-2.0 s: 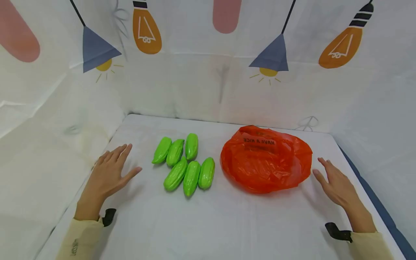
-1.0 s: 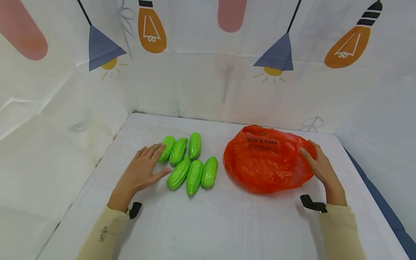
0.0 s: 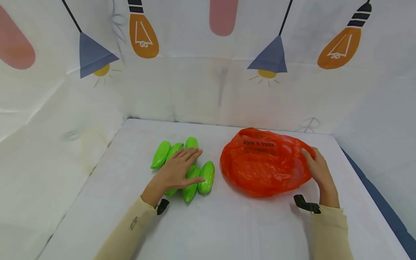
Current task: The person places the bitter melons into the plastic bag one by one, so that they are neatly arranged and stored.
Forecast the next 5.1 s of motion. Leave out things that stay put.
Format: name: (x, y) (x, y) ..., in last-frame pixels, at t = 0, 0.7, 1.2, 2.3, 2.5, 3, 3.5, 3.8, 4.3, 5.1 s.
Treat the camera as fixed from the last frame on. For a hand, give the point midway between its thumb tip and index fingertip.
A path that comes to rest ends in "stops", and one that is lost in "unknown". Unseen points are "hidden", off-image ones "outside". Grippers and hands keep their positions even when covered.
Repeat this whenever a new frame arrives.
green bitter melon: (191, 184) (191, 184) (191, 184) (191, 184) (191, 184) (191, 184) (196, 179) (200, 175) (218, 162) (248, 147)
left hand: (204, 166) (206, 179) (205, 182) (202, 181) (202, 180) (200, 184) (200, 180) (203, 176) (222, 163) (253, 148)

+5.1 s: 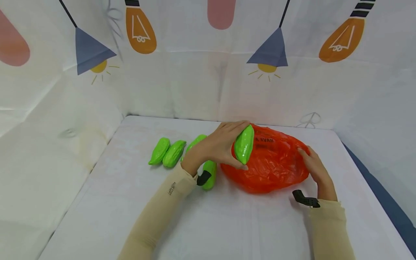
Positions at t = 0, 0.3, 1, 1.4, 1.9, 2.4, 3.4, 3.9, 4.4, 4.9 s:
green bitter melon: (244, 144) (256, 142) (251, 149) (246, 154) (244, 158) (244, 159) (246, 158) (243, 159) stops
left hand: (250, 145) (262, 142) (257, 149) (252, 153) (248, 158) (248, 159) (251, 157) (249, 152) (239, 151) (228, 153)

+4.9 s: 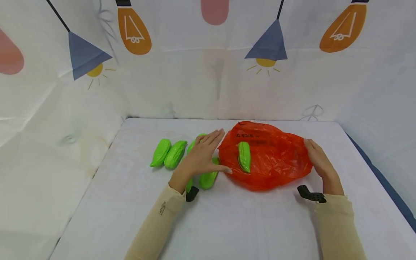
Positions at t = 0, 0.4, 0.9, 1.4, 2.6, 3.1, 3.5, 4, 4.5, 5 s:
green bitter melon: (161, 152) (161, 152) (161, 152) (161, 152) (163, 150) (163, 150) (166, 149) (170, 142) (183, 139) (204, 142)
left hand: (228, 152) (209, 141) (188, 136) (167, 148) (161, 152) (161, 152) (165, 150) (167, 142) (181, 139) (203, 144)

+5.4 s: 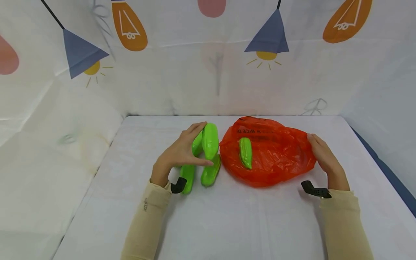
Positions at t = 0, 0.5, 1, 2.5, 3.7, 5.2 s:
green bitter melon: (210, 141) (223, 138) (242, 138) (262, 143) hidden (264, 154)
left hand: (210, 143) (222, 140) (243, 139) (264, 144) unknown

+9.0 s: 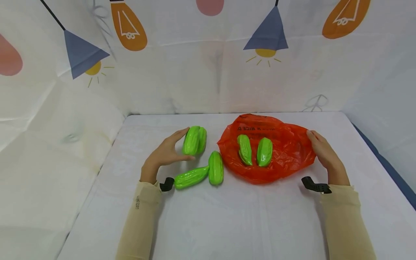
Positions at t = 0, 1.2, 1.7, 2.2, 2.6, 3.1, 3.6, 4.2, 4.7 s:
green bitter melon: (192, 141) (232, 133) (253, 132) (275, 139) (281, 142) (280, 150) (282, 154) stops
left hand: (192, 143) (233, 134) (256, 133) (278, 140) (285, 145) (285, 152) (286, 155) stops

